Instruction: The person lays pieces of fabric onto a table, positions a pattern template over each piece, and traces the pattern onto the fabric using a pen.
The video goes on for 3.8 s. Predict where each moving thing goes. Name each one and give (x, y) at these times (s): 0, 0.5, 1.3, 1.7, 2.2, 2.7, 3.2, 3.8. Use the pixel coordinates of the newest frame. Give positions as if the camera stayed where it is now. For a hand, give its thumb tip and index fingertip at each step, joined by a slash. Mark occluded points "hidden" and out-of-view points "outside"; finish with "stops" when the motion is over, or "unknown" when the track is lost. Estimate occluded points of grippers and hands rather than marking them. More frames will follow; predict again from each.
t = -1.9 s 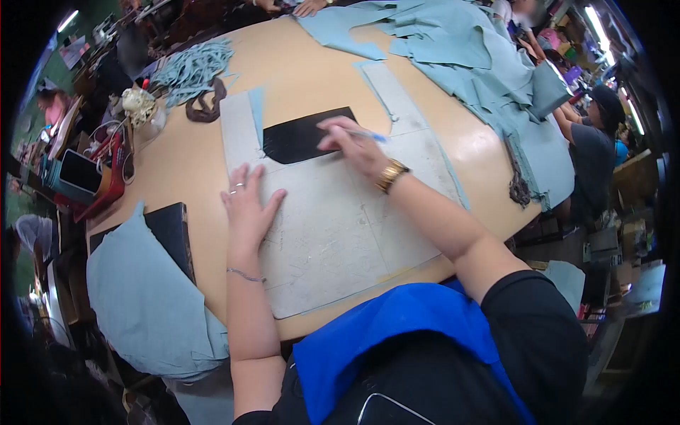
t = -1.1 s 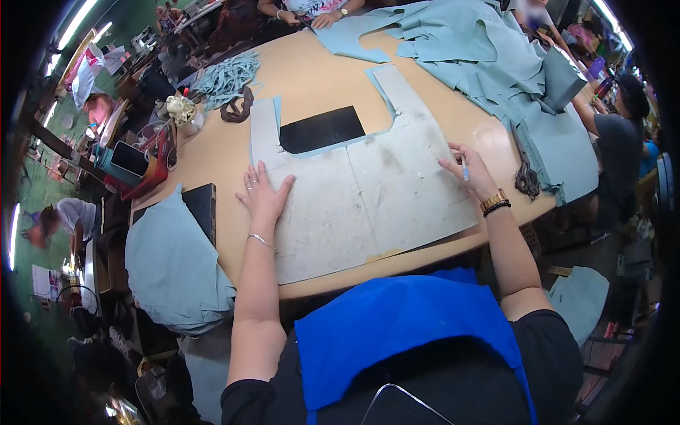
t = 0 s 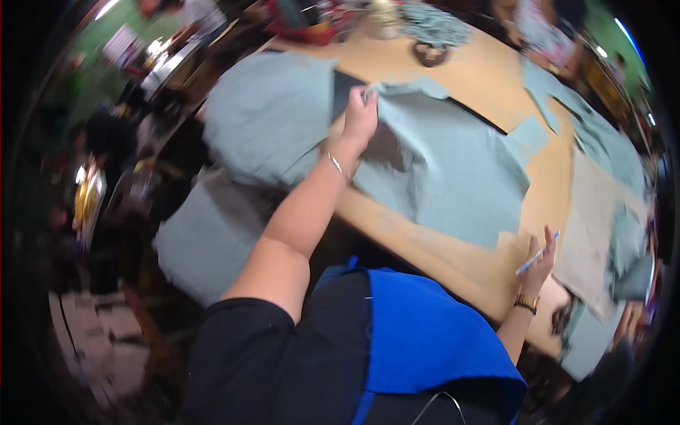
blue ballpoint pen: (537, 255) (530, 252) (528, 252) (528, 251) (527, 251) (528, 190) (593, 196) (628, 120)
light blue U-cut fabric piece: (446, 170) (200, 206) (223, 228) (274, 232) stops
light blue U-cut fabric piece: (271, 112) (271, 112) (271, 112) (271, 112) (279, 100) (381, 93) (477, 146) (538, 75)
left hand: (374, 92)/(367, 91) (134, 231)/(134, 233) (222, 190)/(218, 191) (241, 155)/(247, 139) (234, 120)/(238, 111) (461, 104)/(463, 100) (403, 108)/(417, 100) outside
right hand: (536, 238)/(546, 228) (525, 239)/(534, 228) (524, 240)/(534, 227) (525, 240)/(535, 227) (524, 241)/(535, 227) (499, 176)/(526, 150) (584, 175)/(585, 157) (626, 103)/(627, 101)

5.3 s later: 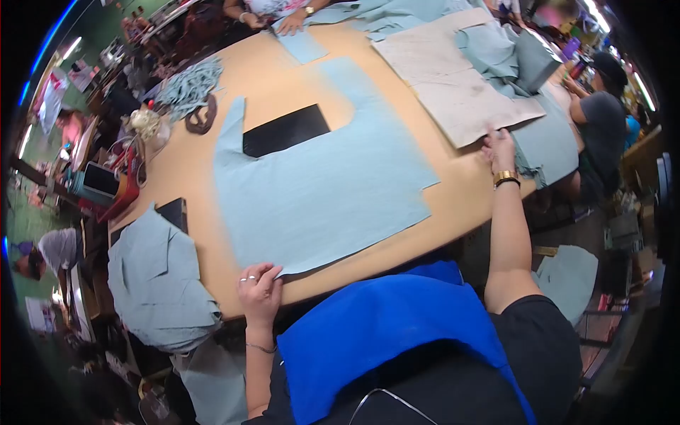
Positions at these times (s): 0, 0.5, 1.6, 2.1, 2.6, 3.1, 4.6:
blue ballpoint pen: (492, 143) (515, 67) (435, 157) (430, 156) (425, 150) (430, 156) (432, 151)
off-white cardboard pattern template: (452, 80) (446, 40) (330, 186) (328, 190) (324, 185) (323, 189) (329, 189)
light blue U-cut fabric piece: (324, 191) (240, 114) stops
left hand: (280, 279)/(278, 270) (271, 260)/(267, 257) (248, 225)/(237, 217) (245, 224)/(227, 213) (245, 224)/(228, 214) (241, 226)/(225, 213) (241, 267)/(231, 238)
right hand: (485, 121)/(491, 125) (481, 30)/(483, 20) (413, 162)/(419, 139) (408, 163)/(415, 140) (405, 159)/(414, 139) (415, 153)/(418, 140) (414, 154)/(417, 141)

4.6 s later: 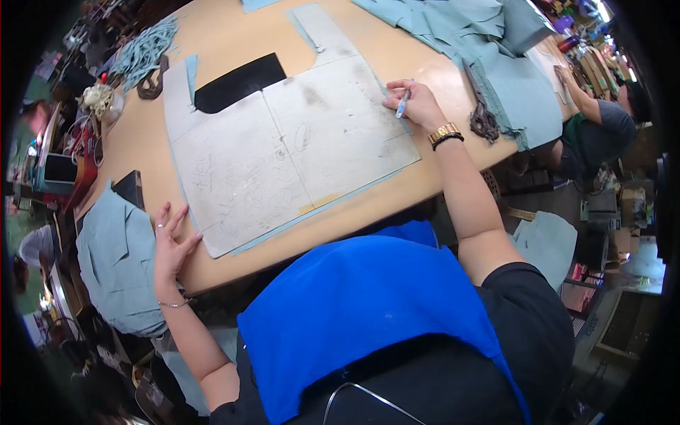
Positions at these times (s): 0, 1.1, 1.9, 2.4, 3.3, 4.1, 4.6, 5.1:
blue ballpoint pen: (404, 101) (411, 102) (428, 90) (299, 66) (291, 79) (297, 66) (354, 43) (349, 43)
left hand: (198, 238)/(185, 208) (256, 122)/(248, 98) (258, 125)/(254, 110) (275, 128)/(252, 108) (266, 133)/(251, 109) (242, 141)/(203, 119) (242, 142)/(202, 119) unknown
right hand: (383, 103)/(387, 90) (392, 93)/(395, 88) (428, 68)/(401, 71) (276, 77)/(275, 75) (268, 90)/(270, 88) (274, 73)/(274, 72) (333, 47)/(333, 48) (328, 50)/(329, 51)

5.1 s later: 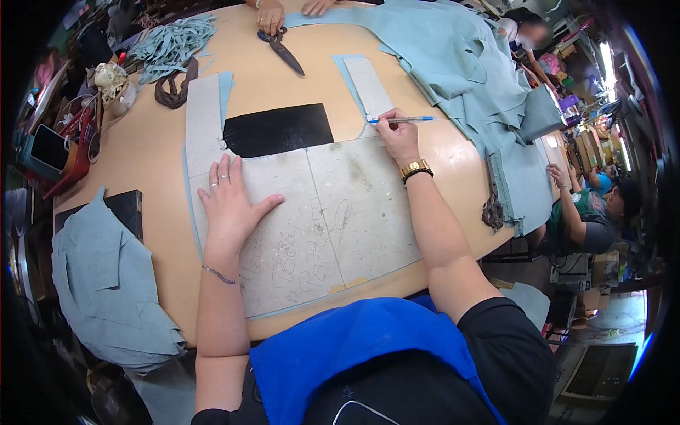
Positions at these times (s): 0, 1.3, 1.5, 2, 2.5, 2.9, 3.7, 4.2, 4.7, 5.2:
blue ballpoint pen: (401, 119) (428, 173) (429, 173) (429, 175) (429, 172) (315, 126) (249, 129) (249, 130) (256, 125) (427, 203)
off-white cardboard pattern template: (319, 210) (315, 209) (316, 209) (315, 212) (311, 212) (303, 219) stops
right hand: (379, 119)/(378, 120) (404, 165)/(416, 151) (405, 164)/(417, 150) (405, 165)/(415, 151) (411, 155)/(417, 145) (288, 131)/(283, 125) (228, 146)/(232, 143) (229, 146)/(233, 143) (236, 138)/(237, 136) (415, 196)/(423, 183)

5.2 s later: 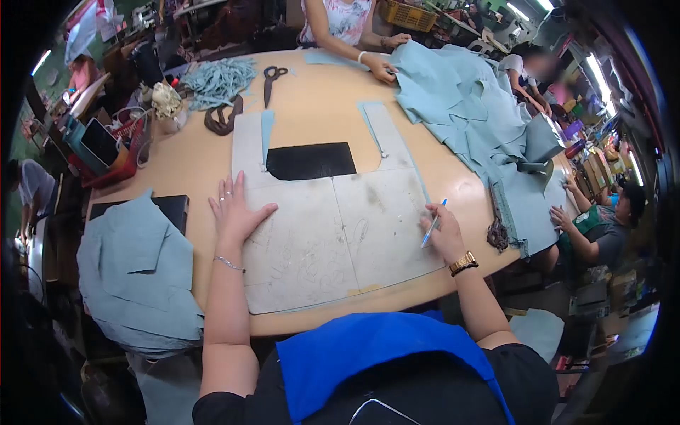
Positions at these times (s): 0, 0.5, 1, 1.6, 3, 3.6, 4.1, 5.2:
blue ballpoint pen: (433, 223) (493, 236) (480, 222) (429, 227) (428, 228) (399, 252) (420, 244) (448, 60)
off-white cardboard pattern template: (338, 228) (374, 221) (471, 164) stops
light blue U-cut fabric piece: (268, 127) (268, 127) (298, 216) (150, 392) (181, 407) stops
light blue U-cut fabric piece: (136, 271) (136, 271) (136, 271) (136, 271) (146, 144) (326, 216) (331, 221) (348, 93)
left hand: (274, 208)/(239, 174) (258, 212)/(221, 202) (197, 208)/(194, 207) outside (120, 88)/(119, 101) (367, 265)/(355, 255) (324, 268)/(327, 258) (231, 57)/(232, 55)
right hand: (423, 217)/(430, 206) (473, 212)/(474, 201) (474, 205)/(491, 191) (414, 223)/(418, 201) (416, 228)/(423, 209) (381, 257)/(388, 239) (403, 246)/(400, 245) (437, 54)/(436, 48)

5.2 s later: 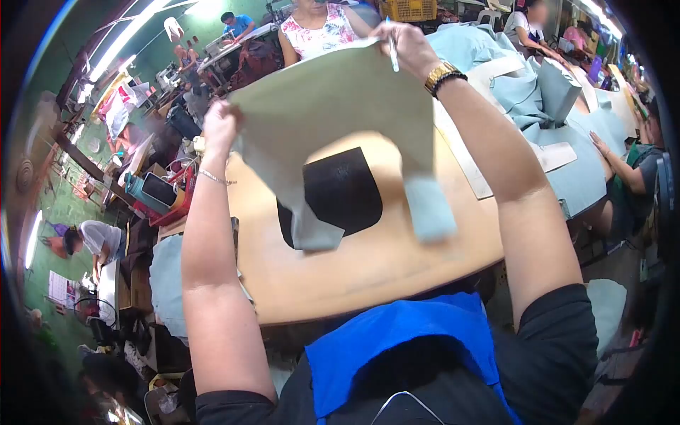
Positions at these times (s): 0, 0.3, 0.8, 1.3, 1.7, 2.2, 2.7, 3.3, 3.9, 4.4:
blue ballpoint pen: (392, 47) (423, 61) (448, 216) (517, 196) (534, 181) (465, 162) (405, 182) (408, 182) (323, 182) (313, 189)
light blue U-cut fabric piece: (329, 106) (310, 71) (354, 202) (368, 224) (363, 229) (363, 229) (363, 229) (370, 230) (360, 239) (356, 241)
left hand: (232, 109)/(233, 108) (211, 112)/(206, 104) (300, 261)/(306, 250) (316, 289)/(314, 279) (321, 283)/(307, 265) (294, 231)/(280, 218) (329, 218)/(311, 196) (338, 216)/(319, 198) (341, 219)/(329, 203) (340, 217)/(327, 202)
right hand: (380, 47)/(377, 42) (401, 51)/(395, 38) (443, 213)/(438, 208) (511, 184)/(518, 185) (519, 161)/(522, 164) (448, 156)/(460, 140) (390, 189)/(397, 165) (395, 187)/(403, 167) (322, 192)/(319, 183) (315, 197)/(318, 190)

